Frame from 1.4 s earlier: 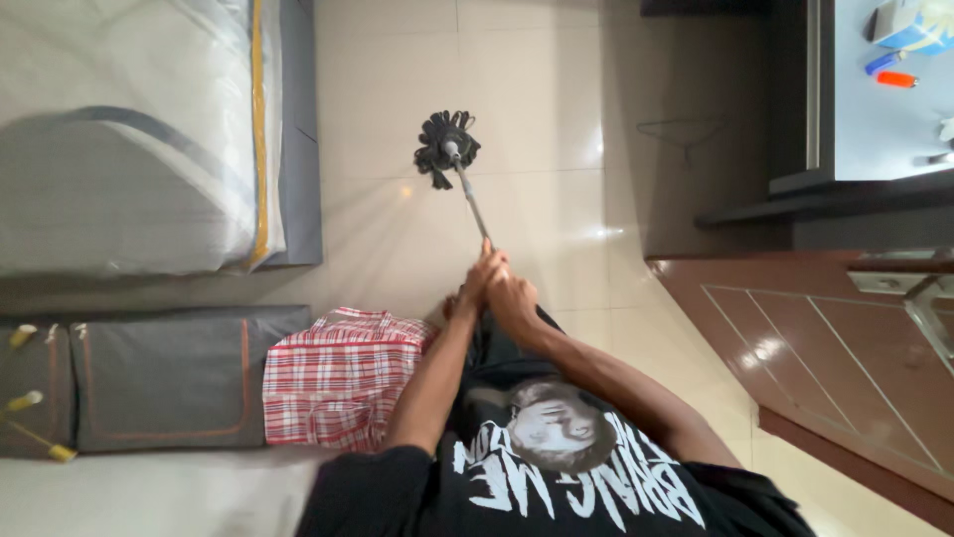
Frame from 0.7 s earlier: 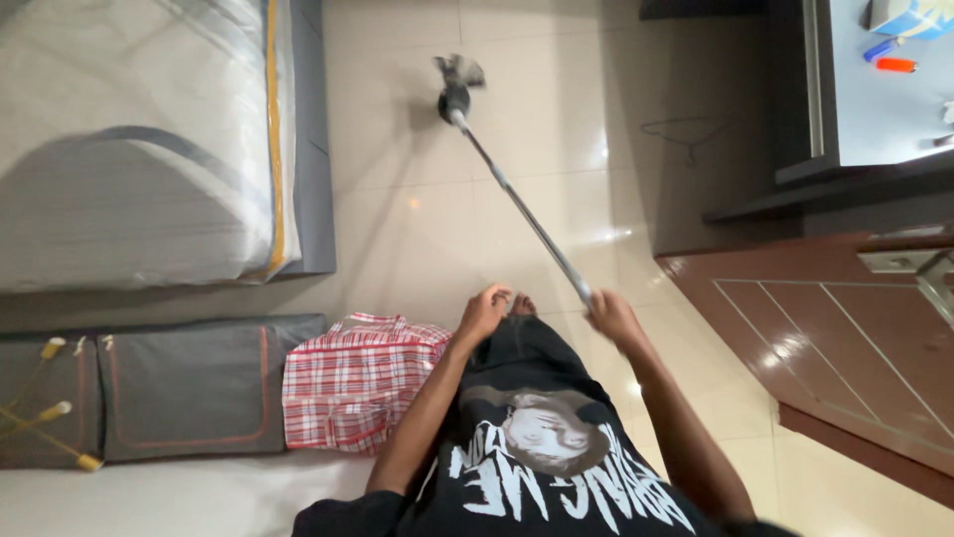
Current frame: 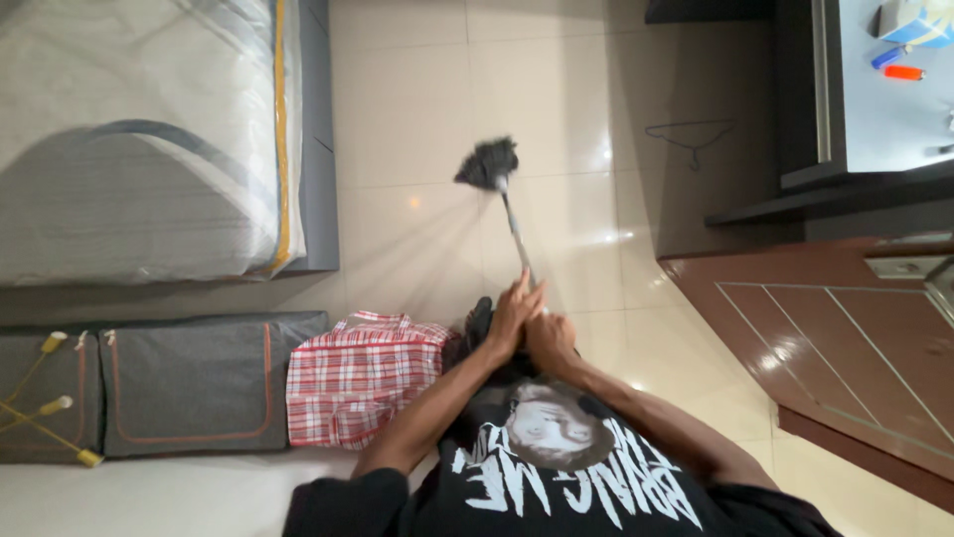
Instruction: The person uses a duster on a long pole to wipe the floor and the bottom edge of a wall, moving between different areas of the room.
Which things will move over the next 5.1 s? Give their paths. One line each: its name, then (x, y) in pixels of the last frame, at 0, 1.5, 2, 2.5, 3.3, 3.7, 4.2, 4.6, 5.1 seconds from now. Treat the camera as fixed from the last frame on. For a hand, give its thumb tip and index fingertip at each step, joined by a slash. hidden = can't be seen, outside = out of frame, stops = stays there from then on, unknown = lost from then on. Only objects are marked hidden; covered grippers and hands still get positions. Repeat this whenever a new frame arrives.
black string mop with metal pole: (511, 219) (544, 148) (546, 176) (539, 163) (556, 179) (530, 177) (520, 182) (542, 176) (596, 167)
left hand: (540, 305)/(539, 285) (525, 281)/(526, 273) (558, 273)/(560, 267) (548, 268)/(549, 259) (564, 274)/(571, 258) (560, 244)/(553, 226) (533, 257)/(527, 234) (546, 258)/(541, 233) (605, 243)/(594, 220)
right hand: (534, 328)/(544, 309) (605, 281)/(588, 286) (580, 268)/(585, 269) (568, 240)/(565, 245) (589, 277)/(591, 272) (544, 249)/(544, 248) (512, 276)/(516, 276) (526, 280)/(544, 283) (609, 251)/(598, 257)

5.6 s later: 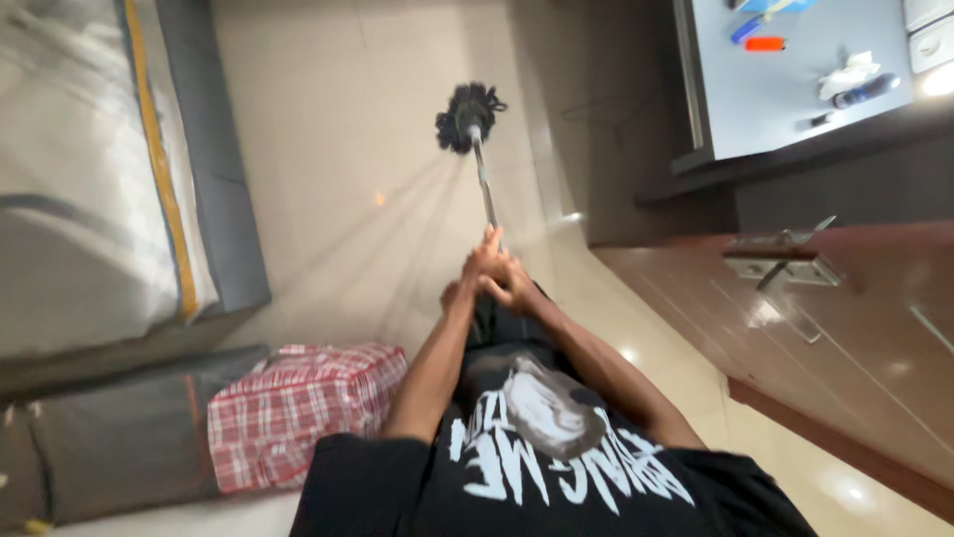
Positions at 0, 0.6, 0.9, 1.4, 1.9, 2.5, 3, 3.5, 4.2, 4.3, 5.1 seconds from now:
black string mop with metal pole: (481, 173) (534, 165) (558, 191) (580, 176) (617, 150) (657, 150) (652, 164) (639, 191) (629, 232) (614, 246) (566, 288)
left hand: (509, 255)/(500, 229) (537, 246)/(535, 220) (540, 288)/(547, 261) (536, 263)/(540, 253) (553, 230)/(576, 216) (588, 214)/(606, 207) (582, 234)/(600, 224) (574, 254)/(590, 239) (591, 306)/(602, 285) (588, 327)/(599, 307) (585, 356)/(582, 339)
right hand: (486, 282)/(486, 278) (513, 260)/(517, 264) (533, 305)/(535, 308) (521, 264)/(525, 268) (545, 217)/(544, 224) (593, 197)/(588, 202) (580, 228)/(577, 232) (561, 253)/(560, 254) (590, 339)/(589, 334) (593, 352)/(599, 354) (601, 414)/(605, 412)

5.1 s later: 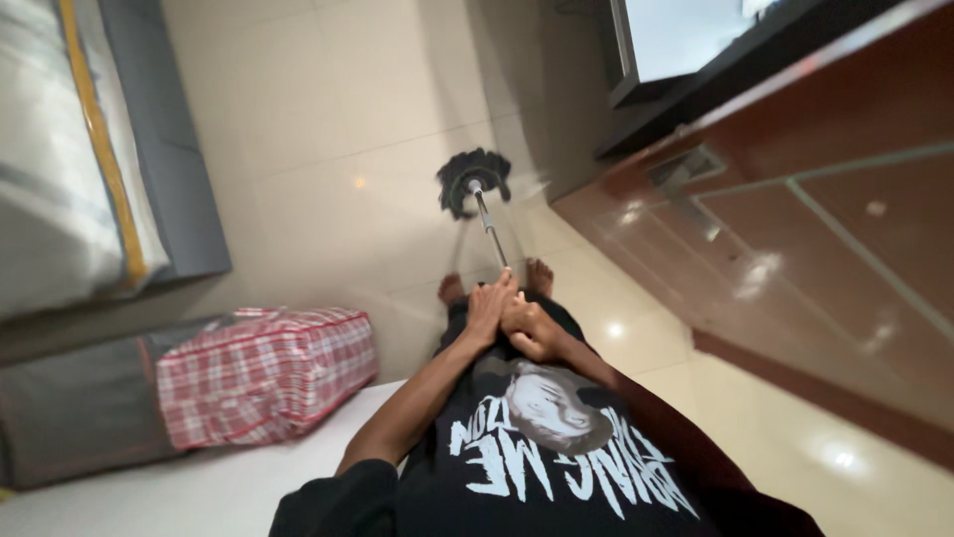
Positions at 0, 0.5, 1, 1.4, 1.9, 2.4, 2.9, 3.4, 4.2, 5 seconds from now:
black string mop with metal pole: (487, 221) (497, 247) (452, 236) (381, 218) (276, 224) (255, 244) (232, 247) (200, 277) (282, 326) (358, 324)
left hand: (517, 295)/(515, 279) (550, 292)/(540, 273) (514, 280)/(505, 258) (458, 255)/(443, 245) (356, 250)/(338, 237) (350, 256)/(335, 250) (317, 257)/(299, 250) (291, 268)/(271, 267) (377, 306)/(348, 312) (437, 320)/(412, 320)
right hand: (517, 337)/(521, 335) (573, 338)/(575, 332) (523, 306)/(526, 305) (460, 293)/(462, 291) (345, 283)/(352, 278) (334, 276)/(327, 257) (330, 273)/(336, 268) (313, 273)/(317, 269) (391, 321)/(370, 306) (443, 338)/(439, 331)

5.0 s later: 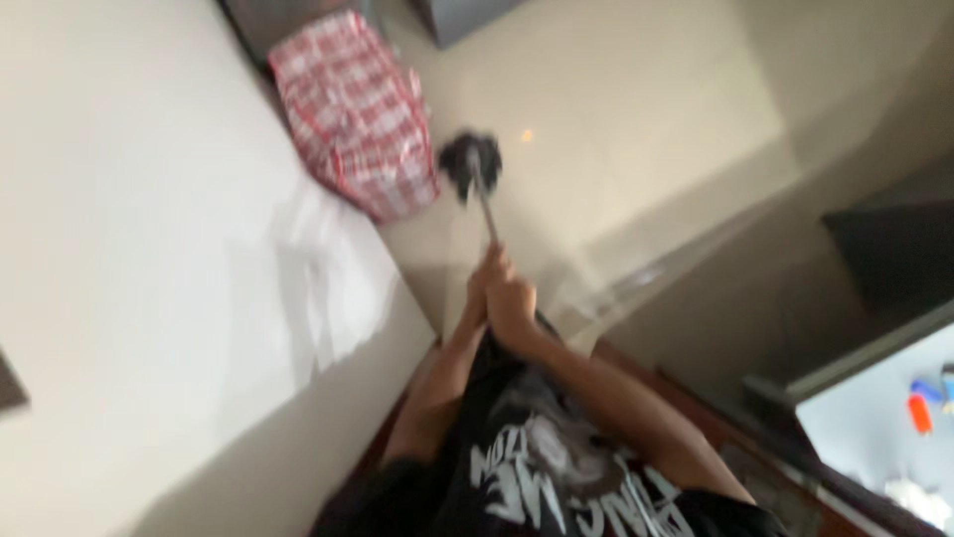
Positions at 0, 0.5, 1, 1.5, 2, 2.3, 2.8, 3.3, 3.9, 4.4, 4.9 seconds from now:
black string mop with metal pole: (483, 198) (504, 236) (526, 272) (532, 303) (493, 330) (473, 291) (437, 342) (445, 387) (477, 361) (519, 351) (538, 363)
left hand: (510, 274)/(501, 249) (520, 310)/(513, 284) (536, 349)/(532, 317) (543, 386)/(540, 360) (519, 397)/(511, 377) (502, 369)/(495, 345) (487, 401)/(476, 375) (486, 433)/(468, 414) (500, 428)/(491, 408) (526, 417)/(526, 389) (535, 447)/(540, 426)
right hand: (498, 287)/(501, 280) (504, 332)/(512, 318) (521, 371)/(530, 358) (537, 410)/(539, 408) (502, 421)/(504, 418) (491, 394)/(494, 391) (486, 429)/(487, 423) (462, 458)/(463, 444) (484, 437)/(484, 425) (504, 454)/(498, 443) (508, 471)/(515, 465)

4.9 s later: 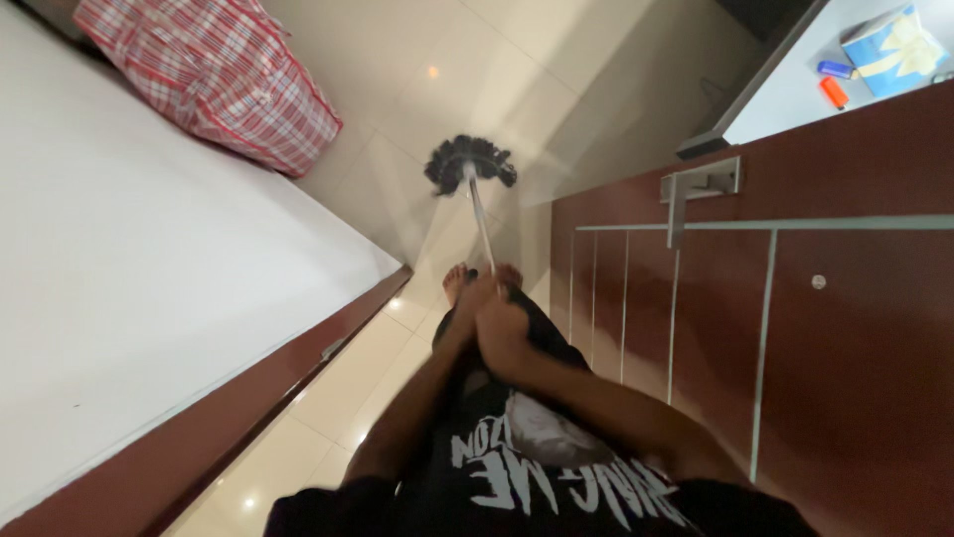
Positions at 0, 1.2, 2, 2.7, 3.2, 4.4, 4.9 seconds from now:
black string mop with metal pole: (479, 210) (541, 202) (552, 186) (512, 159) (507, 207) (545, 264) (538, 275)
left hand: (508, 291)/(507, 271) (522, 275)/(529, 273) (497, 259)/(505, 257) (489, 259)/(492, 246) (482, 271)/(490, 271) (536, 367)/(540, 348) (533, 373)/(540, 348)
right hand: (490, 320)/(495, 314) (537, 325)/(551, 311) (549, 294)/(560, 285) (494, 249)/(497, 251) (506, 311)/(518, 299) (540, 363)/(555, 351) (522, 365)/(533, 346)

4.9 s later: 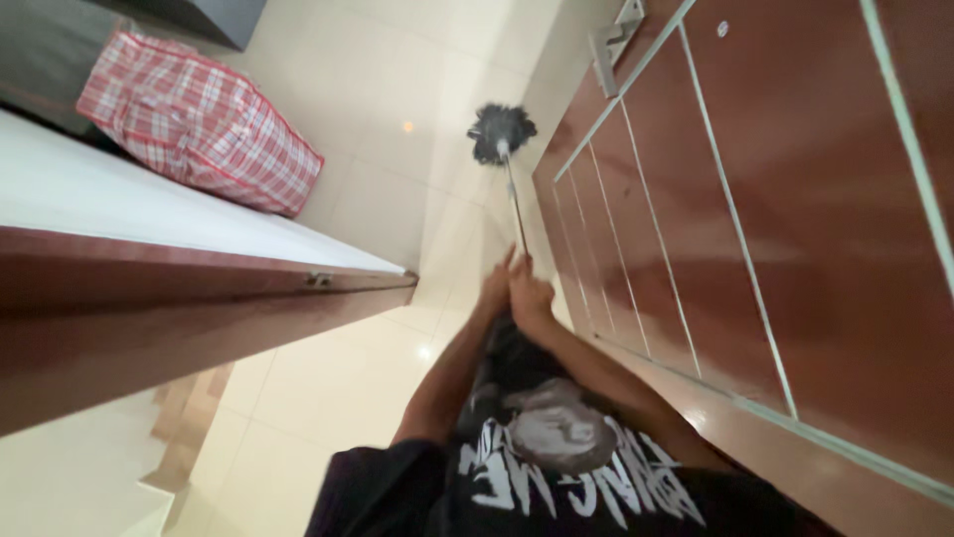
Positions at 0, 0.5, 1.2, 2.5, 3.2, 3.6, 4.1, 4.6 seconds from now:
black string mop with metal pole: (511, 188) (499, 222) (471, 240) (442, 300) (447, 389) (454, 430) (474, 413) (504, 354)
left hand: (533, 283)/(534, 258) (511, 296)/(517, 276) (500, 323)/(498, 304) (492, 370)/(492, 357) (480, 443)/(478, 427) (493, 481)/(491, 464) (506, 468)/(501, 443) (523, 407)/(522, 384)
right hand: (522, 282)/(528, 262) (494, 324)/(493, 311) (486, 334)/(496, 313) (481, 396)/(482, 376) (453, 505)/(464, 502) outside outside (500, 482)/(514, 488)

